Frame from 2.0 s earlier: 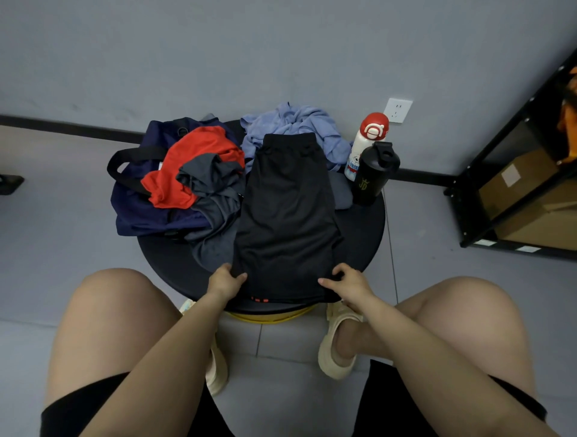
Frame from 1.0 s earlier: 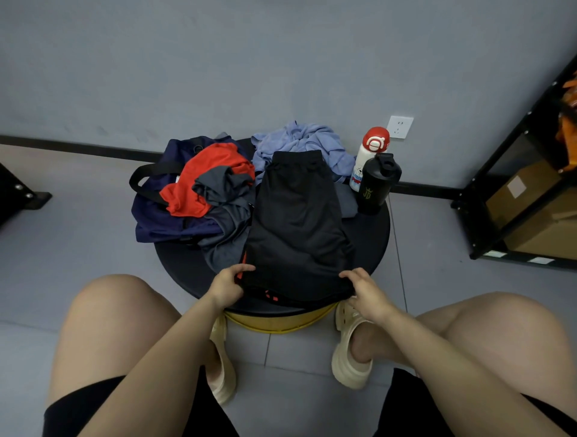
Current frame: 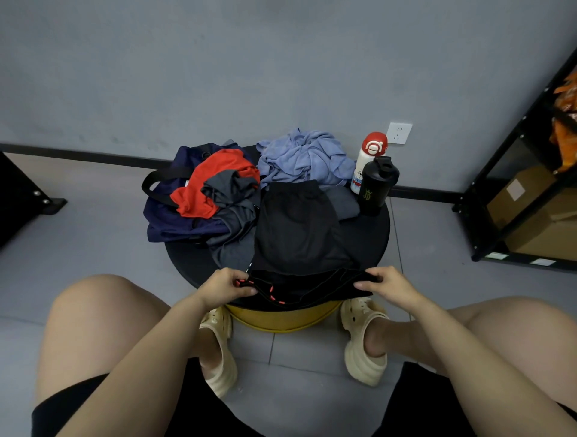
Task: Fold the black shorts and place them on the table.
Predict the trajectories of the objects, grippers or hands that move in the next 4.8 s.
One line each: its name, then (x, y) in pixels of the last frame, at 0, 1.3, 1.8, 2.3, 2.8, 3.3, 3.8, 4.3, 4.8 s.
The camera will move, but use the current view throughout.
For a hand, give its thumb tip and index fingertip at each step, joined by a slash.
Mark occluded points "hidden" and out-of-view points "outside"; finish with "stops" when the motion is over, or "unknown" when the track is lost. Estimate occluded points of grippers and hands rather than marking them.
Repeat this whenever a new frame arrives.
black shorts: (299, 245) (301, 238) (301, 233) (301, 230) (301, 241) (304, 243) (302, 244) (307, 251) (304, 254)
folded gray shorts: (342, 202) (342, 202) (342, 202) (342, 202) (342, 202) (342, 202) (342, 202) (342, 202) (308, 199)
left hand: (254, 292)/(253, 292) (254, 202)/(247, 206) (256, 196)/(254, 201) (299, 245)/(299, 226) (295, 258)/(296, 232) (291, 220)/(287, 205) (292, 205)/(287, 203) (294, 215)/(291, 207) (294, 219)/(296, 209)
right hand: (355, 286)/(352, 282) (342, 206)/(346, 197) (340, 199)/(343, 195) (303, 239)/(301, 221) (317, 267)/(310, 241) (317, 228)/(316, 205) (307, 213)/(308, 195) (320, 202)/(311, 197) (309, 205)/(293, 199)

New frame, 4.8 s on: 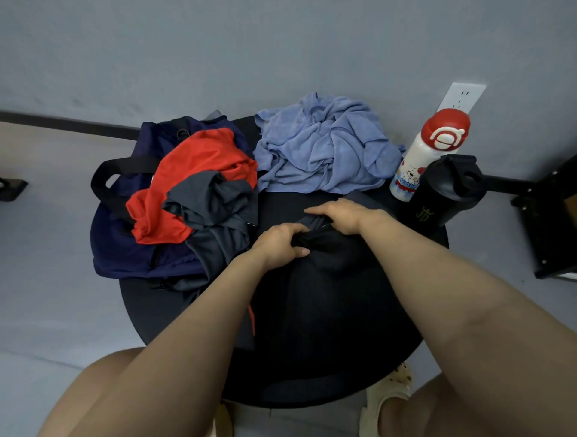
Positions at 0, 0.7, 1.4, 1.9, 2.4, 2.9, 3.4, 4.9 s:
black shorts: (320, 305) (321, 300) (310, 302) (316, 321) (321, 322) (329, 326) (330, 333) (332, 320)
folded gray shorts: (329, 219) (325, 201) (338, 209) stops
left hand: (306, 250)/(310, 230) (287, 247)/(284, 237) (269, 270)/(258, 261) (277, 312)/(259, 296) (308, 306)/(301, 272) (302, 320)/(306, 285) (293, 418)/(313, 364) (295, 347)/(287, 305)
right hand: (329, 220)/(305, 207) (334, 190)/(339, 177) (323, 290)/(337, 261) (327, 315)/(334, 280) (331, 306)/(336, 276) (355, 320)/(354, 289) (367, 424)/(353, 374) (381, 327)/(388, 304)

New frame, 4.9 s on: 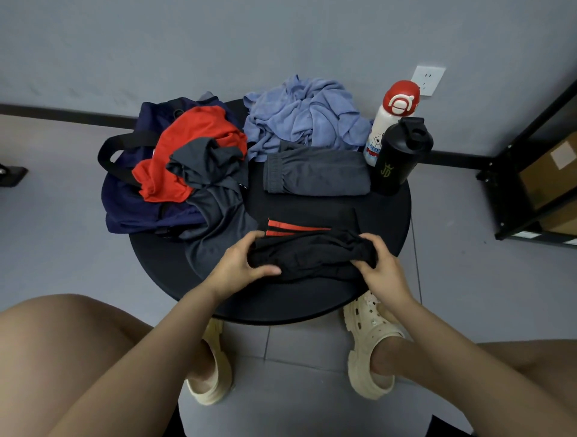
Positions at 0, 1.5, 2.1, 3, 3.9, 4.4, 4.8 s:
black shorts: (311, 250) (311, 223) (312, 222) (312, 224) (317, 157) (316, 116) (305, 106)
left hand: (281, 270)/(273, 239) (301, 232)/(295, 207) (298, 231)/(296, 210) (271, 223)/(259, 234) (273, 175)/(268, 177) (277, 137)/(270, 139) (285, 131)/(281, 119)
right hand: (351, 259)/(356, 237) (322, 237)/(326, 213) (321, 239)/(326, 215) (347, 219)/(363, 223) (358, 165)/(361, 164) (358, 139)/(367, 130) (324, 140)/(329, 120)

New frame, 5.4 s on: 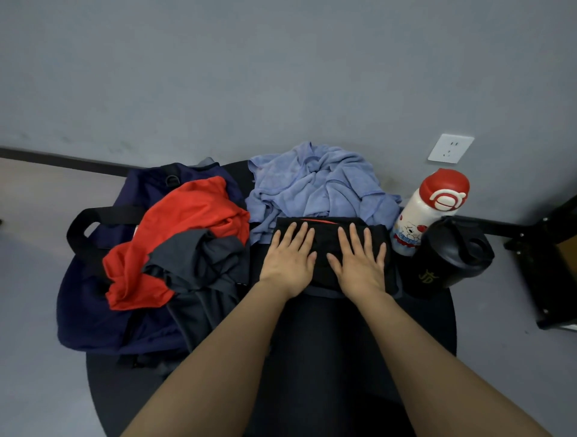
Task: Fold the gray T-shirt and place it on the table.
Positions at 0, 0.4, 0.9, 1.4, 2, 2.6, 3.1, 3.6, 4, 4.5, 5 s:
gray T-shirt with striped sleeves: (200, 284) (200, 284) (204, 325) (155, 279) hidden hidden hidden hidden hidden hidden hidden
left hand: (313, 249)/(309, 223) (246, 234)/(237, 200) (159, 255)/(186, 236) (79, 124)/(110, 108) unknown
right hand: (330, 250)/(344, 224) (260, 250)/(270, 214) (199, 274)/(202, 237) (164, 137)/(148, 124) unknown

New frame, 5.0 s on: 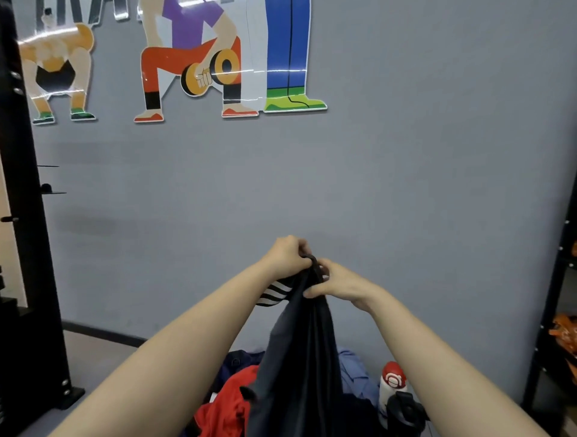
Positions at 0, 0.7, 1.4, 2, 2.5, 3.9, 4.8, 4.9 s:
gray T-shirt with striped sleeves: (302, 356) (308, 352) (285, 358) (311, 333) (314, 342) (301, 326) (289, 337) (283, 338)
left hand: (305, 257)/(309, 257) (299, 326)/(299, 313) (303, 274)/(306, 270) (300, 325)/(303, 308) (280, 261)/(278, 257) (228, 238)/(227, 243) (223, 249)/(224, 245) (220, 245)/(223, 242)
right hand: (305, 298)/(301, 273) (314, 255)/(310, 250) (317, 302)/(308, 273) (310, 249)/(308, 249) (325, 254)/(328, 250) (368, 224)/(379, 235) (360, 251)/(354, 250) (357, 258)/(348, 248)

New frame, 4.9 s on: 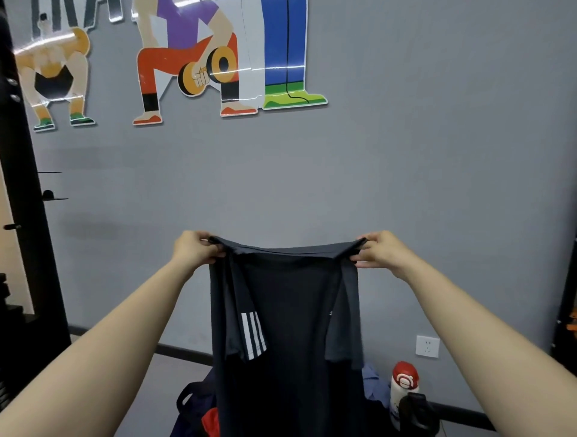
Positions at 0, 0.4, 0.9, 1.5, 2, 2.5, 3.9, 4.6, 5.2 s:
gray T-shirt with striped sleeves: (288, 342) (286, 341) (297, 336) (317, 351) (345, 414) outside (321, 428) outside outside
left hand: (220, 248)/(223, 244) (227, 243)/(220, 249) (230, 235)/(226, 239) (244, 231)/(243, 234) (264, 237)/(257, 241) (269, 305)/(261, 311) (282, 338)/(279, 346) (300, 381)/(296, 370) (312, 416)/(312, 398)
right hand: (363, 257)/(353, 247) (353, 243)/(363, 252) (364, 235)/(361, 234) (377, 228)/(377, 232) (415, 237)/(419, 250) (396, 313)/(396, 315) (350, 340)/(349, 341) (352, 380)/(360, 381) (333, 400)/(334, 398)

